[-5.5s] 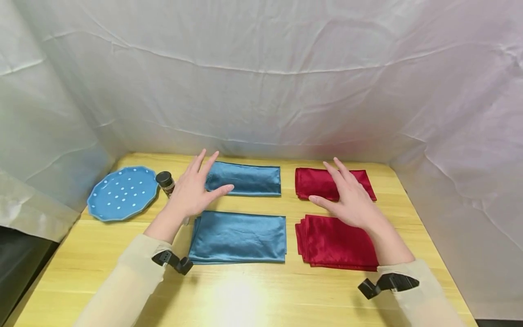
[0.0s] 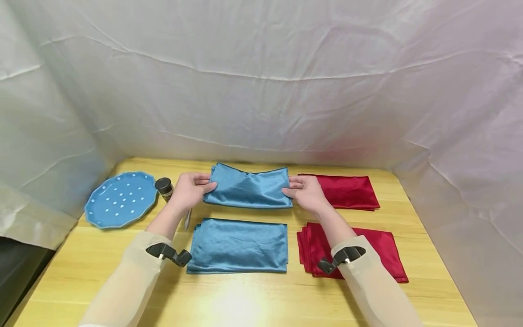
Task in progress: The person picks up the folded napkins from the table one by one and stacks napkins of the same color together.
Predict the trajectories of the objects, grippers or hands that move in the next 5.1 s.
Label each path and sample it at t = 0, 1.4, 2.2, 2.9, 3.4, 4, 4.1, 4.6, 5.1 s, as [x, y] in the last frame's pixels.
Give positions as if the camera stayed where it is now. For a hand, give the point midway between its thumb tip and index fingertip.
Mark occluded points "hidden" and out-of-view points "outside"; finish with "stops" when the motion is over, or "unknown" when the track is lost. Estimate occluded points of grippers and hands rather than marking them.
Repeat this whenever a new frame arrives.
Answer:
folded blue satin napkin: [249, 189] [246, 211] [243, 226] [241, 235] [240, 240] stops
left hand: [215, 180] [206, 202] [203, 218] [201, 227] [200, 233] [200, 237] stops
right hand: [287, 184] [288, 205] [284, 220] [283, 230] [283, 236] stops

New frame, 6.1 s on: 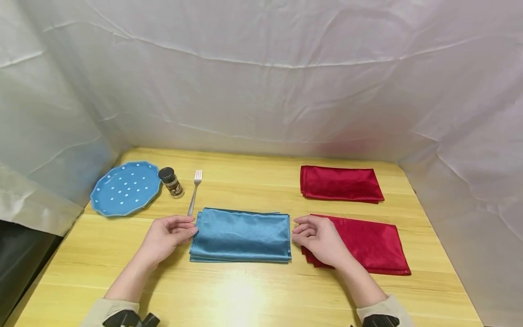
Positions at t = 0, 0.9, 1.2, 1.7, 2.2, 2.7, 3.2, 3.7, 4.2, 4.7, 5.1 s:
left hand: [198, 225] [210, 219] [215, 215] [225, 208] [238, 202] [251, 196] [266, 191] [282, 189] [296, 184] [306, 180] [312, 178]
right hand: [294, 230] [319, 222] [331, 219] [347, 214] [366, 209] [381, 205] [387, 200] [389, 193] [381, 186] [375, 184] [375, 186]

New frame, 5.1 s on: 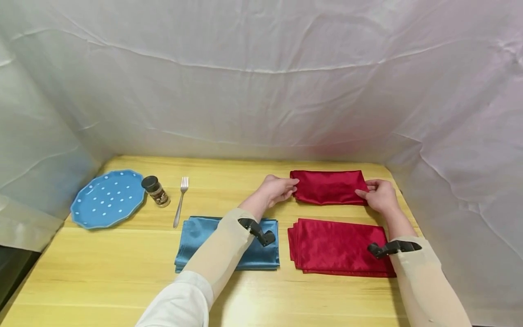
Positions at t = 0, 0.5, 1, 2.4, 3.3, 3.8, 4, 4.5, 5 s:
folded red satin napkin: [328, 187] [329, 188] [330, 187] [331, 189] [333, 189] [336, 195] [337, 197] [338, 205] [341, 214]
left hand: [299, 182] [302, 183] [303, 179] [299, 185] [299, 183] [301, 187] [301, 190] [300, 197] [301, 205]
right hand: [363, 187] [361, 189] [361, 189] [362, 185] [369, 185] [374, 190] [376, 192] [380, 200] [383, 210]

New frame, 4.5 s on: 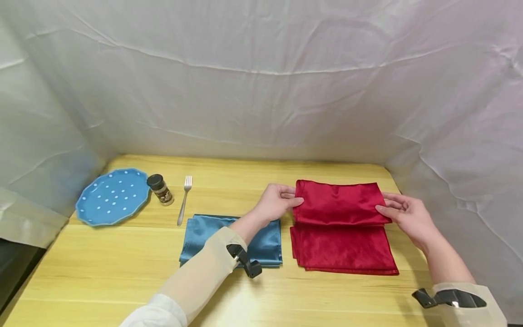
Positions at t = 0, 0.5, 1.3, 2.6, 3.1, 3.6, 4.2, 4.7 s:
folded red satin napkin: [340, 203] [342, 213] [344, 226] [345, 240] stops
left hand: [302, 196] [303, 204] [302, 219] [305, 232] [304, 234] [303, 234] [301, 233] [282, 217]
right hand: [380, 200] [383, 209] [385, 222] [386, 236] [385, 237] [386, 235] [387, 239] [388, 230]

